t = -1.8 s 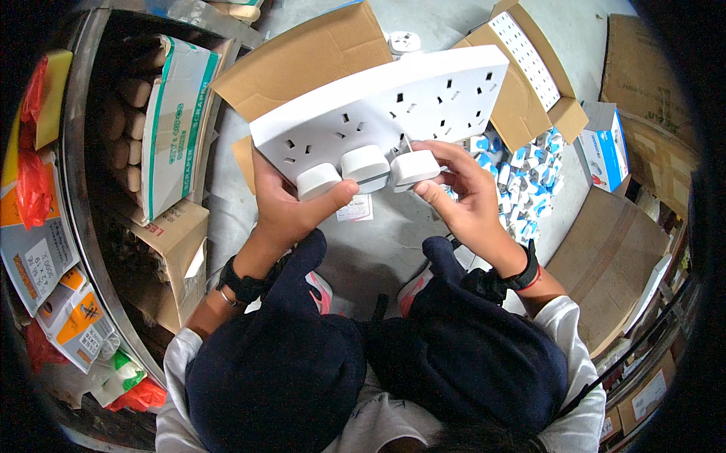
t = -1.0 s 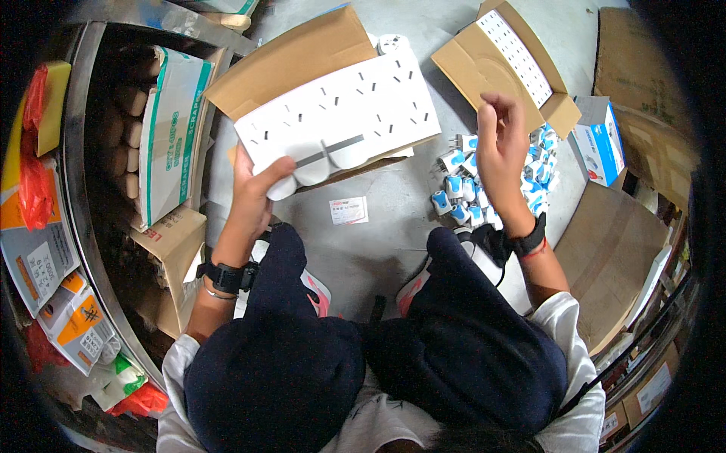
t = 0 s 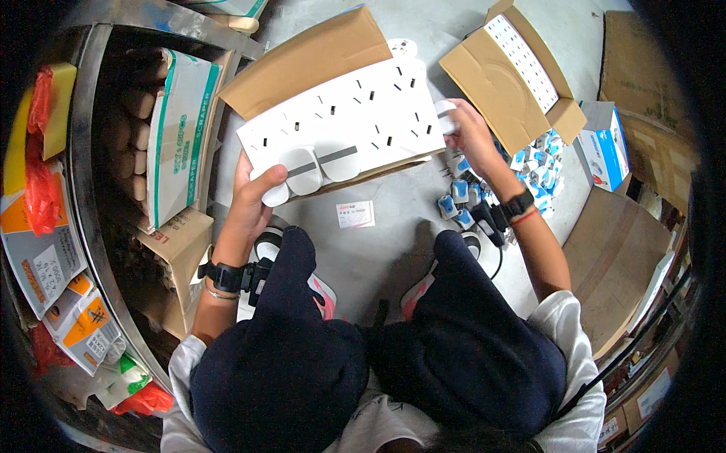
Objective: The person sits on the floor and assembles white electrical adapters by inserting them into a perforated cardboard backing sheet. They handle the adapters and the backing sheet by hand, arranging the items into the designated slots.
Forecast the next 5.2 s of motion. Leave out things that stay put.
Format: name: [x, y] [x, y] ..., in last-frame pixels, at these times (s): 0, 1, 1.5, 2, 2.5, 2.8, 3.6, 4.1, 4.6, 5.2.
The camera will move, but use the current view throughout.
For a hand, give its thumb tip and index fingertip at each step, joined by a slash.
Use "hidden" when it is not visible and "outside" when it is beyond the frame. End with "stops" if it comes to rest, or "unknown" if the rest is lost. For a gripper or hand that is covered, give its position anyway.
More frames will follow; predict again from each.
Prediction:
white perforated cardboard backing sheet: [343, 125] [358, 132] [361, 135] [329, 128] [335, 131] [332, 130] [337, 136] [341, 139] [366, 177] [379, 152]
white adapter with grey stripe: [275, 194] [304, 195] [307, 196] [251, 192] [264, 194] [265, 191] [276, 196] [278, 198] [293, 210] [320, 202]
white adapter with grey stripe: [301, 171] [336, 177] [341, 178] [278, 177] [293, 178] [293, 174] [307, 179] [310, 183] [327, 209] [355, 192]
white adapter with grey stripe: [337, 157] [373, 162] [378, 164] [312, 164] [328, 166] [329, 162] [346, 169] [350, 173] [366, 209] [393, 185]
white adapter with grey stripe: [446, 117] [416, 155] [413, 150] [352, 154] [369, 157] [368, 154] [385, 160] [390, 165] [404, 209] [428, 177]
white adapter with grey stripe: [412, 67] [412, 67] [412, 67] [412, 67] [444, 77] [462, 113] [431, 152] [426, 158] [442, 209] [459, 170]
white adapter with grey stripe: [402, 49] [402, 49] [402, 49] [402, 49] [402, 49] [402, 49] [402, 49] [402, 49] [402, 49] [466, 50]
left hand: [283, 168]/[272, 132] [321, 174]/[294, 136] [326, 175]/[297, 134] [262, 169]/[257, 136] [276, 172]/[266, 136] [276, 169]/[267, 135] [291, 177]/[271, 135] [296, 182]/[274, 135] [312, 200]/[303, 153] [341, 189]/[319, 142]
right hand: [449, 109]/[439, 104] [419, 158]/[414, 132] [421, 147]/[427, 120] [431, 87]/[432, 64] [435, 91]/[450, 69] [460, 116]/[461, 86] [413, 172]/[423, 136] [419, 154]/[426, 130] [419, 70]/[408, 34] [489, 51]/[460, 25]

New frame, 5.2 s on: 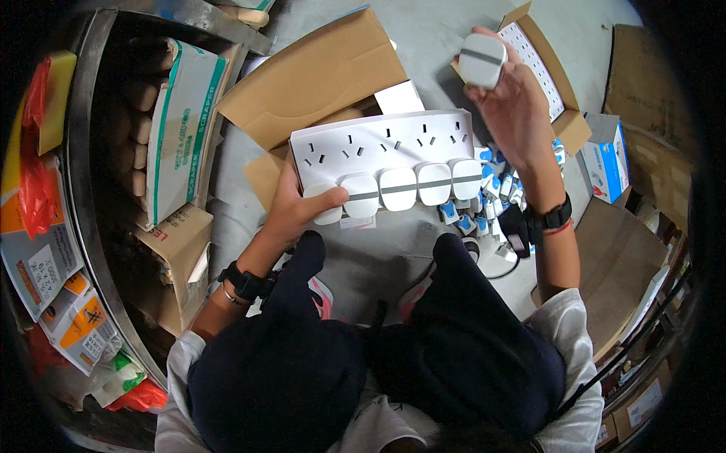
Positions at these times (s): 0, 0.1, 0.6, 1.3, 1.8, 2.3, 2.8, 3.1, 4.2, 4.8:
white perforated cardboard backing sheet: [386, 155] [393, 156] [398, 155] [407, 158] [374, 153] [357, 151] [363, 151] [360, 145] [375, 152] [376, 156]
white adapter with grey stripe: [324, 204] [332, 203] [344, 206] [367, 211] [304, 202] [291, 201] [297, 197] [306, 195] [324, 198] [328, 202]
white adapter with grey stripe: [360, 195] [367, 194] [380, 202] [401, 206] [343, 192] [325, 192] [331, 187] [342, 185] [362, 188] [365, 192]
white adapter with grey stripe: [398, 189] [406, 188] hidden hidden [385, 186] [366, 184] [372, 179] [382, 174] [397, 179] [402, 181]
white adapter with grey stripe: [434, 183] [440, 182] hidden hidden [425, 182] [404, 177] [411, 172] [418, 170] hidden [434, 181]
white adapter with grey stripe: [466, 179] [470, 179] hidden hidden [460, 179] [440, 170] [446, 167] hidden hidden hidden
white adapter with grey stripe: [482, 60] [468, 85] [345, 162] [354, 164] [295, 154] [279, 157] [284, 152] [291, 150] [310, 152] [316, 156]
white adapter with grey stripe: hidden hidden hidden hidden hidden [417, 82] [473, 78] [391, 111] [349, 144] [368, 146]
left hand: [346, 192]/[325, 142] [355, 191]/[328, 142] [365, 192]/[335, 140] [389, 197]/[351, 139] [326, 191]/[306, 148] [310, 189]/[293, 149] [315, 183]/[299, 144] [325, 180]/[308, 143] [346, 184]/[318, 137] [349, 190]/[320, 136]
right hand: [504, 62]/[476, 33] [496, 80]/[440, 58] [354, 164]/[335, 131] [363, 161]/[365, 141] [446, 55]/[437, 39] [419, 91]/[419, 70] [504, 70]/[447, 42] [382, 125]/[375, 79] [361, 129]/[362, 129] [378, 133]/[371, 126]

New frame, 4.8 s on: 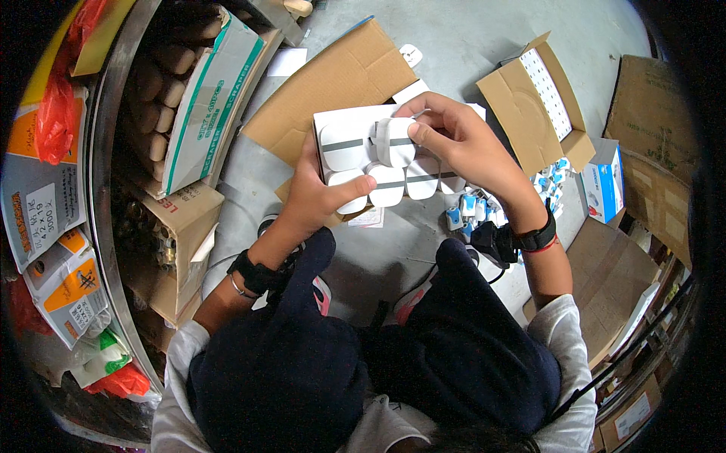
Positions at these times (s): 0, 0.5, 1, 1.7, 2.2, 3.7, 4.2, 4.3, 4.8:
white perforated cardboard backing sheet: [399, 153] [399, 153] [365, 148] [373, 141] [378, 144] hidden [352, 171] [350, 178] [349, 191]
open brown cardboard box with blue-edged lid: [340, 106] [340, 106] [340, 106] [340, 106] [340, 106] [340, 106] [340, 106] [340, 106] [340, 132]
white adapter with grey stripe: [348, 193] [345, 191] [293, 185] [301, 180] [316, 181] hidden [273, 191] [271, 195] [269, 206]
white adapter with grey stripe: [386, 186] [384, 185] [326, 182] [335, 177] [353, 177] hidden [305, 195] [303, 203] [299, 217]
white adapter with grey stripe: [422, 179] [420, 181] [365, 178] [376, 172] [394, 172] hidden [343, 199] [340, 210] [335, 227]
white adapter with grey stripe: [451, 181] [426, 178] [404, 176] [414, 170] [430, 171] hidden [381, 204] [379, 216] [375, 235]
white adapter with grey stripe: hidden hidden [440, 174] [450, 167] hidden hidden [419, 209] [417, 223] [413, 244]
white adapter with grey stripe: [341, 146] [338, 144] [285, 142] [293, 135] [308, 136] hidden [272, 147] [270, 153] [268, 163]
white adapter with grey stripe: [395, 142] [382, 138] [321, 138] [329, 132] [348, 131] hidden [306, 150] [306, 159] [300, 171]
white adapter with grey stripe: [410, 55] [410, 55] [410, 55] [473, 58] [420, 116] [404, 123] [341, 158] [339, 168] [333, 186]
left hand: [372, 181]/[346, 129] [369, 180]/[346, 132] [312, 172]/[303, 138] [322, 167]/[313, 133] [340, 169]/[319, 132] unknown
right hand: [407, 130]/[399, 124] [391, 137]/[409, 111] [438, 73]/[415, 45] [459, 67]/[466, 45] [407, 131]/[426, 102] [391, 124]/[404, 97] [435, 88]/[413, 59] [416, 111]/[389, 83] [409, 132]/[380, 107]

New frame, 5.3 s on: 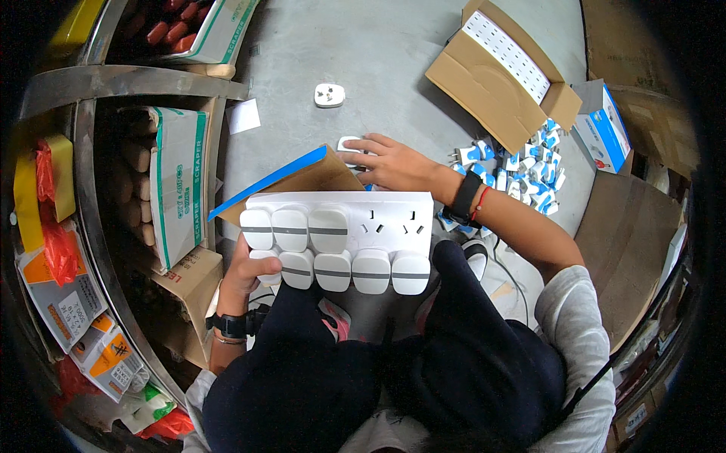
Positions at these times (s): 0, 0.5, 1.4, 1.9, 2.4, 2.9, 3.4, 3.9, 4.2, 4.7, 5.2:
white perforated cardboard backing sheet: [337, 236] [334, 218] [339, 202] [341, 200] [346, 201] [343, 200] [343, 200] [339, 195] [334, 190] stops
open brown cardboard box with blue-edged lid: [309, 188] [299, 209] stops
white adapter with grey stripe: [267, 267] [268, 262] [281, 247] [281, 247] [287, 246] [287, 245] [286, 245] [284, 244] stops
white adapter with grey stripe: [297, 270] [298, 260] [314, 239] [315, 239] [321, 237] [321, 236] [319, 235] [317, 232] [319, 228] [317, 225] [312, 226]
white adapter with grey stripe: [332, 272] [333, 255] [351, 228] [352, 227] [357, 227] [357, 225] [356, 224] [355, 218] [356, 212] [353, 208] [350, 210]
white adapter with grey stripe: [371, 273] [373, 250] [387, 218] [389, 218] [390, 220] [390, 217] [390, 213] [390, 208] [391, 202] [387, 194] [386, 194]
white adapter with grey stripe: [411, 274] [413, 247] [421, 214] [424, 208] [429, 221] [425, 213] [422, 205] [423, 204] [422, 194] [419, 179] [418, 179]
white adapter with grey stripe: [258, 229] [255, 222] [266, 208] [266, 207] [272, 205] [273, 204] [272, 204] [265, 201] stops
white adapter with grey stripe: [290, 229] [287, 216] [302, 196] [302, 195] [310, 194] [311, 193] [308, 192] [301, 188] [300, 183] stops
white adapter with grey stripe: [328, 230] [324, 210] [341, 185] [341, 184] [349, 183] [349, 182] [346, 181] [340, 173] [338, 166] [334, 164] [331, 165]
white adapter with grey stripe: hidden [400, 134] [385, 174] [423, 149] [404, 203] [391, 214] [408, 170] [384, 162] [375, 154] [411, 87] [462, 92]
white adapter with grey stripe: [352, 148] [368, 97] stops
left hand: [278, 262]/[278, 210] [279, 255]/[273, 209] [295, 237]/[277, 191] [294, 235]/[279, 190] [301, 236]/[281, 191] [302, 233]/[280, 190] [301, 232]/[279, 190] [296, 231]/[276, 191] [296, 229]/[275, 187] [294, 225]/[276, 187] [291, 223]/[273, 188]
right hand: [372, 183]/[364, 182] [399, 147]/[389, 119] [387, 204]/[374, 160] [422, 155]/[409, 139] [410, 213]/[385, 208] [394, 220]/[381, 208] [416, 162]/[390, 158] [373, 176]/[379, 171] [365, 162]/[369, 159] [391, 92]/[393, 87] [457, 53]/[434, 78]

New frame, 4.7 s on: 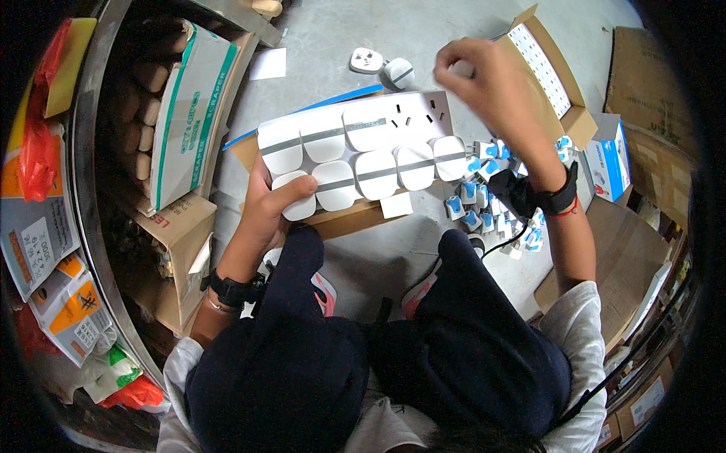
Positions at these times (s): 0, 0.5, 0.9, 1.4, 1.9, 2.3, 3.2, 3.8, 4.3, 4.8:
white perforated cardboard backing sheet: [361, 149] [359, 148] [360, 150] [362, 151] [367, 155] [367, 158] [347, 162] [358, 157] stops
white adapter with grey stripe: [295, 196] [291, 197] [292, 195] [294, 196] [298, 200] [304, 206] [279, 205] [284, 202] stops
white adapter with grey stripe: [335, 186] [328, 186] [331, 185] [334, 188] [338, 192] [344, 197] [314, 199] [323, 194] stops
white adapter with grey stripe: [377, 174] [372, 176] [373, 176] [376, 178] [381, 183] [384, 187] [354, 191] [365, 185] stops
white adapter with grey stripe: [415, 166] [412, 167] [413, 167] [415, 170] [421, 177] [418, 179] [394, 184] [405, 177] stops
white adapter with grey stripe: [450, 159] [447, 159] [447, 159] [450, 163] [455, 170] [449, 173] [431, 177] [442, 169] stops
white adapter with grey stripe: [280, 147] [278, 148] [280, 147] [281, 148] [285, 151] [294, 158] [267, 161] [270, 157] stops
white adapter with grey stripe: [323, 136] [318, 138] [320, 136] [323, 138] [330, 142] [339, 149] [305, 152] [313, 146] stops
white adapter with grey stripe: [366, 126] [361, 127] [363, 128] [367, 129] [375, 133] [382, 140] [346, 143] [357, 136] [361, 133] [361, 131]
white adapter with grey stripe: [461, 70] [502, 89] [498, 87] [481, 133] [424, 131] [430, 138] [386, 137] [400, 129] stops
white adapter with grey stripe: [398, 74] [398, 74] [398, 74] [398, 74] [398, 74] [398, 74] [400, 78] [444, 125] [448, 124] [438, 119]
left hand: [315, 179]/[295, 139] [309, 177]/[291, 140] [310, 177]/[293, 140] [313, 180]/[294, 141] [320, 185]/[297, 140] [328, 194]/[299, 139] [292, 192]/[284, 156] [301, 188]/[284, 144] [306, 189]/[280, 138] [307, 188]/[282, 138]
right hand: [441, 69]/[442, 66] [505, 53]/[479, 69] [517, 98]/[476, 59] [492, 142]/[474, 105] [433, 131]/[417, 108] [443, 134]/[427, 117] [403, 84]/[403, 65] [450, 107]/[436, 105] [456, 107]/[441, 101] [442, 103]/[429, 99]

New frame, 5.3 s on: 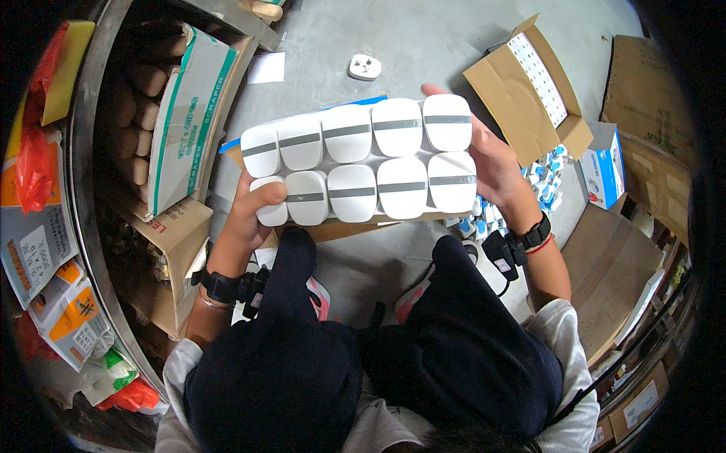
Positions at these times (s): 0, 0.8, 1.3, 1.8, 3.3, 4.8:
white perforated cardboard backing sheet: [354, 162] [343, 209] [354, 219] [375, 235] [330, 227] [461, 220]
white adapter with grey stripe: [269, 202] [261, 217] [300, 220] [333, 230] hidden hidden
white adapter with grey stripe: [306, 197] [294, 224] [323, 227] [343, 238] hidden hidden
white adapter with grey stripe: [352, 193] [332, 233] [349, 237] [357, 251] hidden hidden
white adapter with grey stripe: [403, 187] [377, 244] [379, 251] [374, 269] hidden hidden
white adapter with grey stripe: [453, 181] [422, 260] [414, 268] [397, 293] hidden hidden
white adapter with grey stripe: [260, 151] [264, 168] [300, 184] [332, 195] hidden hidden
white adapter with grey stripe: [299, 142] [303, 174] [324, 188] [345, 204] hidden hidden
white adapter with grey stripe: [346, 133] [345, 181] [353, 194] [361, 214] hidden hidden
white adapter with grey stripe: [397, 126] [391, 189] [388, 204] [382, 223] hidden hidden
white adapter with grey stripe: [447, 121] [438, 206] [424, 219] [411, 232] hidden hidden
left hand: [281, 188]/[282, 146] [279, 205]/[283, 160] [321, 212]/[318, 170] [338, 196]/[351, 178] [313, 240]/[335, 225] [419, 171]/[459, 187]
right hand: [473, 142]/[424, 93] [419, 222]/[386, 228] [420, 241]/[394, 238] [404, 280]/[390, 268] [317, 269]/[262, 271] [428, 280]/[459, 180]

